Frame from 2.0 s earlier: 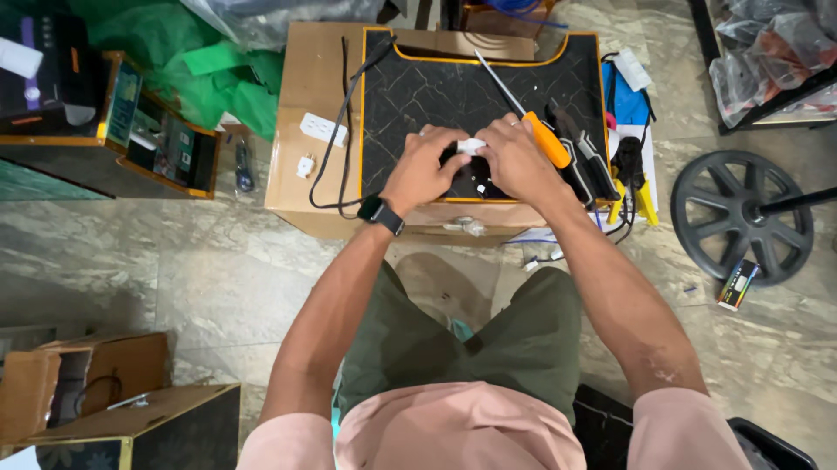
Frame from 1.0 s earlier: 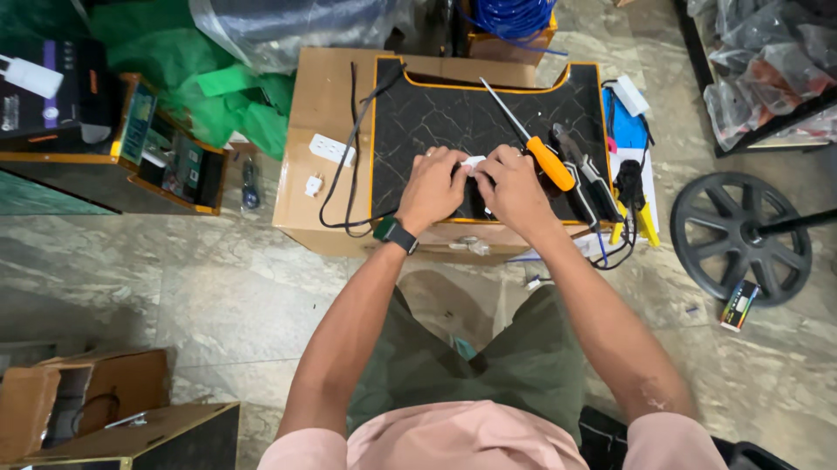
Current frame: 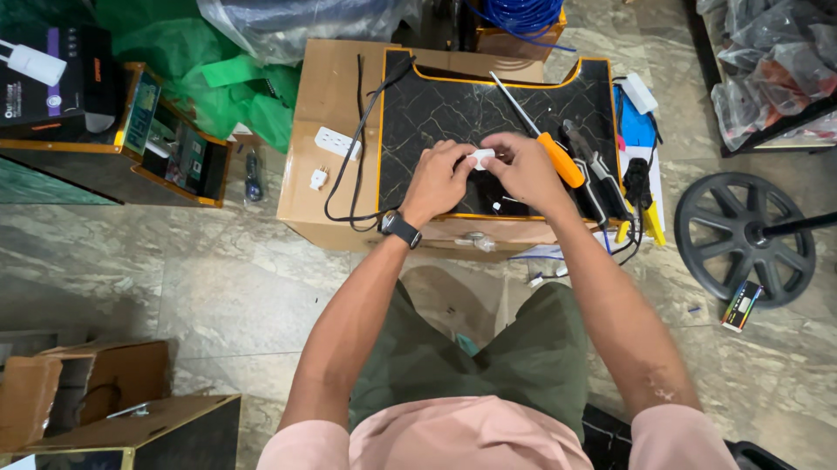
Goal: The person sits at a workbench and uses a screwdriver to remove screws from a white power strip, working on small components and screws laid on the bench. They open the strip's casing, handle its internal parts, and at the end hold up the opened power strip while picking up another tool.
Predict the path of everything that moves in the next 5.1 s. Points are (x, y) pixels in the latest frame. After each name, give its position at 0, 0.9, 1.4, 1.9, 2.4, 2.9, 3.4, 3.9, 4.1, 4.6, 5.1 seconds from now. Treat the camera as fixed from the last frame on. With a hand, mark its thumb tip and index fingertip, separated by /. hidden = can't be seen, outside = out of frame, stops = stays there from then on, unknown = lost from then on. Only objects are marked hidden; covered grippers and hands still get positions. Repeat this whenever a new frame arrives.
orange-handled screwdriver: (541, 136) (541, 136) (538, 136) (578, 110) (494, 148) (492, 144) (492, 144) (492, 144) (492, 144) (492, 144) (519, 110)
white plug with black cord: (483, 158) (473, 157) (450, 139) (434, 131) (476, 155) (487, 163) (493, 175) (489, 174) (487, 171) (489, 167) (492, 177)
left hand: (474, 161)/(476, 152) (471, 164)/(471, 145) (447, 144)/(442, 131) (430, 135)/(428, 126) (468, 165)/(470, 151) (482, 174)/(481, 154) (483, 184)/(486, 169) (482, 179)/(481, 166) (480, 178)/(482, 162) (479, 180)/(479, 164) (481, 192)/(484, 175)
right hand: (482, 161)/(484, 142) (554, 165)/(550, 161) (555, 183)/(564, 152) (618, 132)/(612, 115) (532, 168)/(532, 153) (551, 141)/(549, 138) (493, 163)/(494, 156) (491, 161)/(489, 158) (496, 170)/(487, 164) (517, 184)/(531, 152) (557, 107)/(575, 86)

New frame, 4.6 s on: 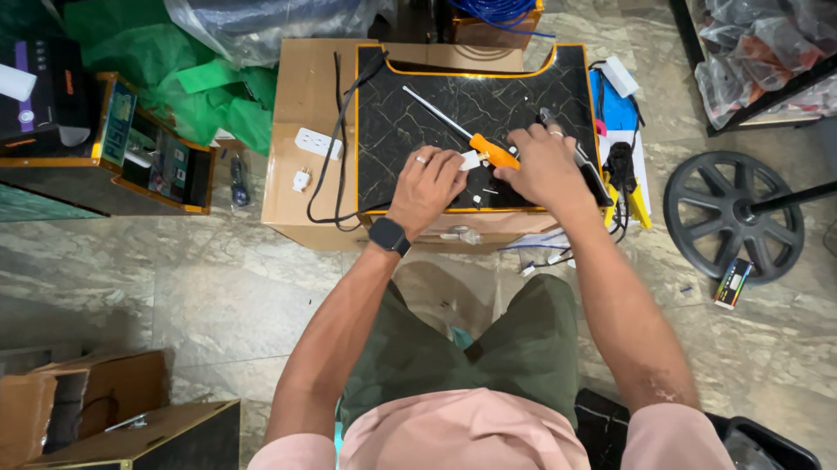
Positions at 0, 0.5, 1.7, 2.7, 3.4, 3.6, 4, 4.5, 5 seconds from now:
orange-handled screwdriver: (473, 140) (495, 100) (504, 77) (508, 79) (491, 84) (484, 74) (509, 86) (549, 77) (511, 82)
white plug with black cord: (471, 159) (475, 169) (481, 183) (483, 183) (481, 181) (481, 177) (478, 178) (466, 151) (463, 153)
left hand: (461, 173)/(461, 157) (464, 185)/(466, 168) (469, 196)/(468, 185) (472, 196)/(470, 184) (471, 194)/(469, 184) (470, 190)/(468, 179) (466, 193)/(464, 188) (466, 166)/(462, 164) (464, 164)/(462, 143)
right hand: (501, 174)/(513, 142) (534, 95)/(552, 72) (492, 40)/(508, 26) (482, 135)/(496, 130) (470, 147)/(489, 136) (474, 144)/(473, 134) (479, 148)/(487, 144) (527, 73)/(559, 30) (501, 71)/(523, 49)

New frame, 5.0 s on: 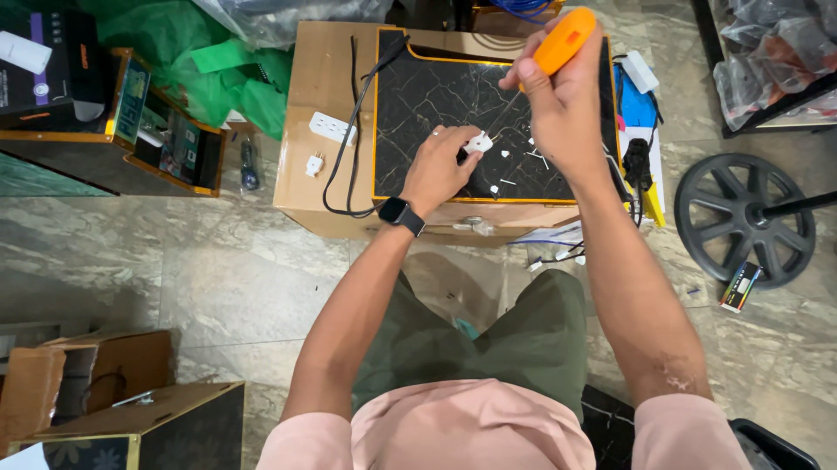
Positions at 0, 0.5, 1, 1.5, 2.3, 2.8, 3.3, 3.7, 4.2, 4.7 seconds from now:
orange-handled screwdriver: (538, 70) (519, 75) (515, 77) (512, 69) (518, 74) (509, 77) (500, 138) (487, 155) (489, 145) (489, 145)
white plug with black cord: (479, 144) (480, 146) (481, 147) (480, 147) (473, 145) (474, 144) (435, 110) (376, 72) (364, 63) outside
left hand: (479, 155)/(478, 134) (477, 157)/(478, 140) (477, 157)/(477, 141) (476, 156)/(476, 139) (472, 155)/(469, 135) (471, 155)/(467, 137) (434, 114)/(427, 92) (399, 57)/(396, 66) (380, 66)/(370, 47) outside
right hand: (525, 60)/(549, 38) (492, 81)/(556, 2) (521, 34)/(554, 17) (535, 29)/(549, 9) (503, 50)/(540, 27) (487, 56)/(519, 21) (500, 160)/(477, 140) (475, 162)/(456, 144) (472, 148)/(467, 128) (502, 102)/(501, 87)

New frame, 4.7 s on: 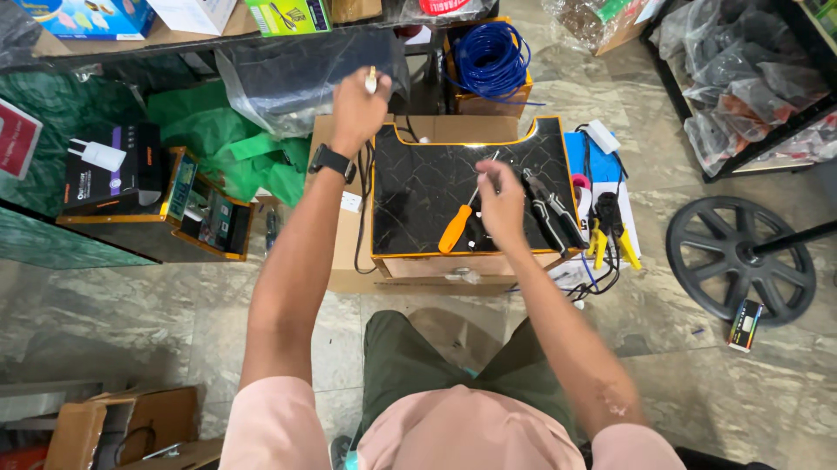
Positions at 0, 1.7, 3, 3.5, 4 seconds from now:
white plug with black cord: (371, 82) hidden (664, 157) (593, 192) (601, 186)
right hand: (479, 169)/(477, 158) (771, 225)/(758, 229) (678, 156)/(664, 153) (585, 197)/(599, 176) (592, 182)/(596, 172)

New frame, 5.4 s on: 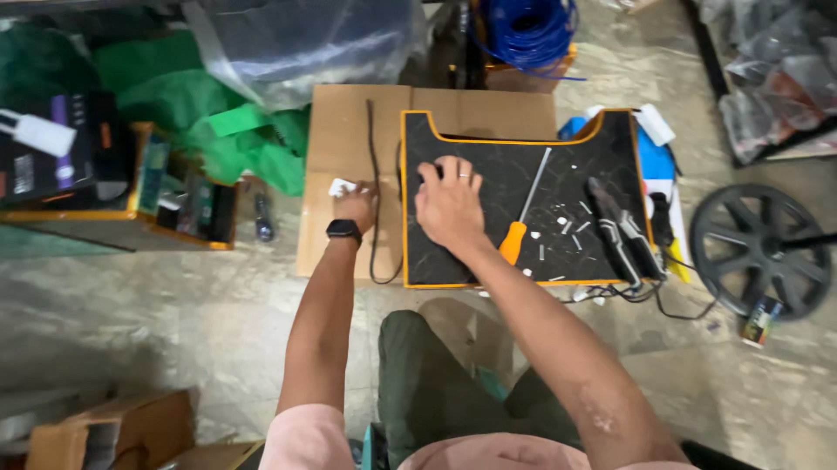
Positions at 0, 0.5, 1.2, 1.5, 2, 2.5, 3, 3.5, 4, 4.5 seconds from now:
orange-handled screwdriver: (521, 223) (521, 223) (521, 223) (521, 223) (521, 223) (509, 225) (586, 142) (534, 157) (524, 170) (523, 164)
white power strip: (344, 188) (341, 198) (365, 191) (441, 193) (464, 221) (465, 214) (475, 204) (477, 209) (492, 219) (492, 219)
small white two-pin plug: hidden hidden (350, 165) (456, 170) (504, 195) (513, 197) stops
left hand: (377, 193)/(380, 180) (361, 197)/(342, 180) (373, 150)/(354, 132) (443, 143)/(433, 127) (461, 169)/(458, 156) (469, 190)/(455, 164) (463, 209)/(474, 187) (467, 212)/(479, 192) (498, 181)/(509, 168) (496, 186)/(501, 182)
right hand: (422, 191)/(422, 169) (422, 188)/(421, 169) (414, 174)/(417, 143) (445, 159)/(440, 140) (494, 178)/(490, 177) (514, 217)/(492, 209) (560, 118)/(571, 93) (511, 134)/(526, 105) (493, 144)/(512, 115) (493, 161)/(505, 136)

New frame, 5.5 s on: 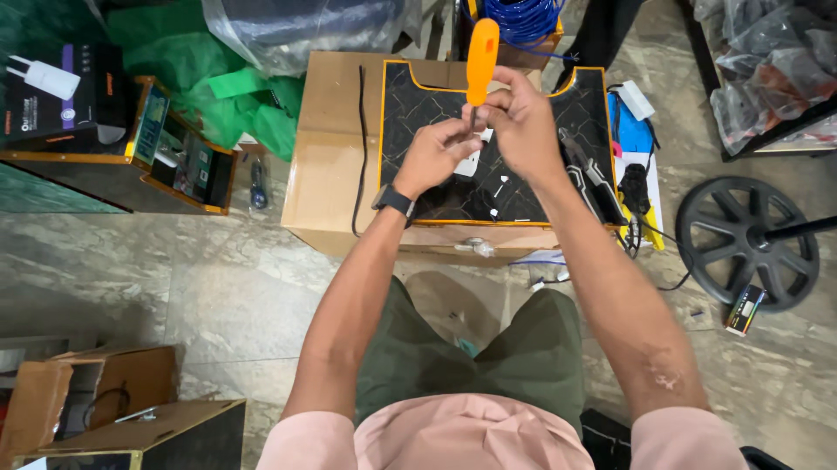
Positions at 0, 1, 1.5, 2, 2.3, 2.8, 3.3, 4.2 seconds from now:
orange-handled screwdriver: (476, 97) (480, 97) (495, 93) (496, 88) (515, 85) (543, 110) (534, 95) (465, 93)
left hand: (479, 146)/(476, 134) (485, 156)/(474, 148) (486, 151)/(480, 140) (473, 160)/(476, 147) (468, 161)/(482, 154) (480, 141)/(488, 135) (425, 158)/(442, 126) (456, 171)/(461, 145)
right hand: (481, 109)/(479, 81) (475, 118)/(475, 109) (479, 119)/(483, 97) (483, 115)/(484, 100) (499, 107)/(500, 93) (519, 132)/(523, 122) (511, 102)/(533, 68) (454, 101)/(476, 78)

